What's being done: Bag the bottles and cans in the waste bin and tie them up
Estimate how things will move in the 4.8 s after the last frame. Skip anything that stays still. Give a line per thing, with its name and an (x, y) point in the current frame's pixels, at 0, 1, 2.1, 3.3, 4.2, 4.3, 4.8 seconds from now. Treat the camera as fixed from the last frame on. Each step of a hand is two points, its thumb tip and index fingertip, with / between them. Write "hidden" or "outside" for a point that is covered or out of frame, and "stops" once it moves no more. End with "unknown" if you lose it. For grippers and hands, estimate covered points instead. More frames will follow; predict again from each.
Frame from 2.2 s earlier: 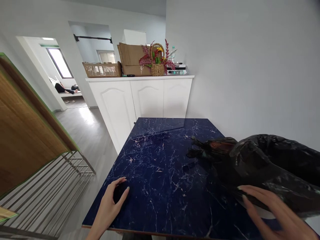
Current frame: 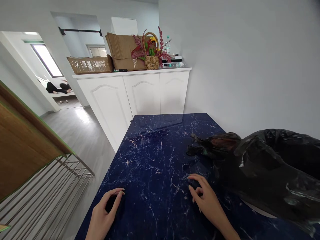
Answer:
translucent black plastic bag: (216, 146) (215, 145) (216, 145) (163, 151) (159, 152) stops
left hand: (122, 195)/(122, 190) (127, 188)/(127, 185) (135, 155)/(134, 149) (143, 158)/(146, 155) (149, 163)/(151, 160) (148, 162)/(152, 158) (150, 164)/(149, 162)
right hand: (190, 185)/(187, 179) (192, 154)/(196, 147) (192, 154)/(196, 147) (165, 173)/(158, 165) (165, 169)/(161, 165) (165, 169)/(162, 167) (167, 167)/(165, 168)

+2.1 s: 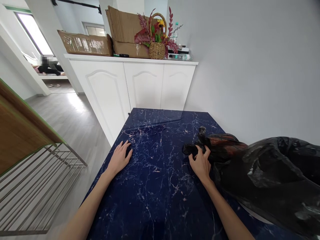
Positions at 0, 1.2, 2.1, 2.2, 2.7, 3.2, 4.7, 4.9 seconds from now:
translucent black plastic bag: (219, 147) (165, 150) (161, 151) (161, 152) (161, 154) (161, 151) (149, 168) (152, 169)
left hand: (132, 151)/(131, 145) (141, 156)/(144, 153) (148, 161)/(150, 158) (147, 161)/(152, 156) (149, 162)/(147, 160) (141, 156)/(140, 154) (121, 177)/(126, 180) (142, 185)/(147, 175)
right hand: (192, 154)/(196, 147) (165, 173)/(158, 165) (165, 169)/(161, 165) (165, 169)/(162, 166) (167, 167)/(165, 168) (179, 159)/(176, 153) (156, 191)/(159, 183) (159, 176)/(163, 180)

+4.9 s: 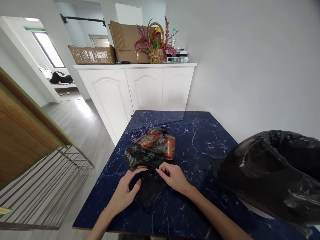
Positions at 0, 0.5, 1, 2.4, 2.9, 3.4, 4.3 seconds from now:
left hand: (141, 178)/(147, 170) (138, 173)/(141, 171) (147, 163)/(147, 158) (112, 165)/(109, 163) unknown
right hand: (157, 171)/(161, 174) (168, 166)/(170, 171) (169, 164)/(166, 169) (153, 182)/(161, 176) (159, 195)/(160, 187) (165, 185)/(165, 180) (165, 181)/(166, 177)

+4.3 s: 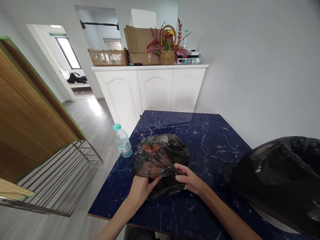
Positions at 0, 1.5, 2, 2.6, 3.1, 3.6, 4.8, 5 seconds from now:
translucent black plastic bag: (161, 163) (162, 163) (161, 162) (161, 165) (160, 165) (161, 164) (166, 168) (164, 169)
orange soda can: hidden hidden hidden (114, 186) (104, 181) (108, 176) stops
left hand: (159, 177)/(156, 170) (145, 176)/(150, 174) (150, 163)/(150, 160) (116, 192)/(110, 174) (112, 181)/(97, 162) (121, 180)/(116, 173) (151, 160)/(152, 163) (148, 171)/(146, 171)
right hand: (175, 178)/(175, 175) (177, 176)/(175, 172) (178, 174)/(176, 171) (180, 171)/(176, 168) (179, 171)/(177, 169) (180, 170)/(176, 167) (179, 157)/(179, 151) (178, 159)/(178, 153)

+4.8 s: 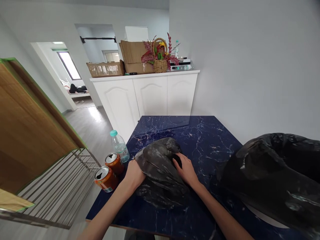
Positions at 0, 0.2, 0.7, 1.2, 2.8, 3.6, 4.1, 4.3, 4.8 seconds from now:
translucent black plastic bag: (161, 171) (160, 173) (158, 176) (157, 180) (169, 210) (173, 202) (175, 195) (173, 184) (169, 183)
clear bottle with teal cap: hidden (137, 176) (83, 211) (84, 204) (85, 199) stops
left hand: (147, 164)/(148, 167) (142, 175)/(141, 174) (69, 209)/(66, 207) (82, 194)/(60, 215) (117, 210)/(132, 182) outside/(172, 225) (138, 188)/(143, 194) (139, 172)/(140, 171) (191, 221)/(197, 200)
right hand: (174, 159)/(174, 154) (173, 162)/(173, 156) (173, 165)/(174, 159) (168, 203)/(167, 187) (218, 226)/(205, 215) (193, 200)/(188, 180) outside/(203, 206) (208, 196)/(204, 197) (203, 180)/(205, 189)

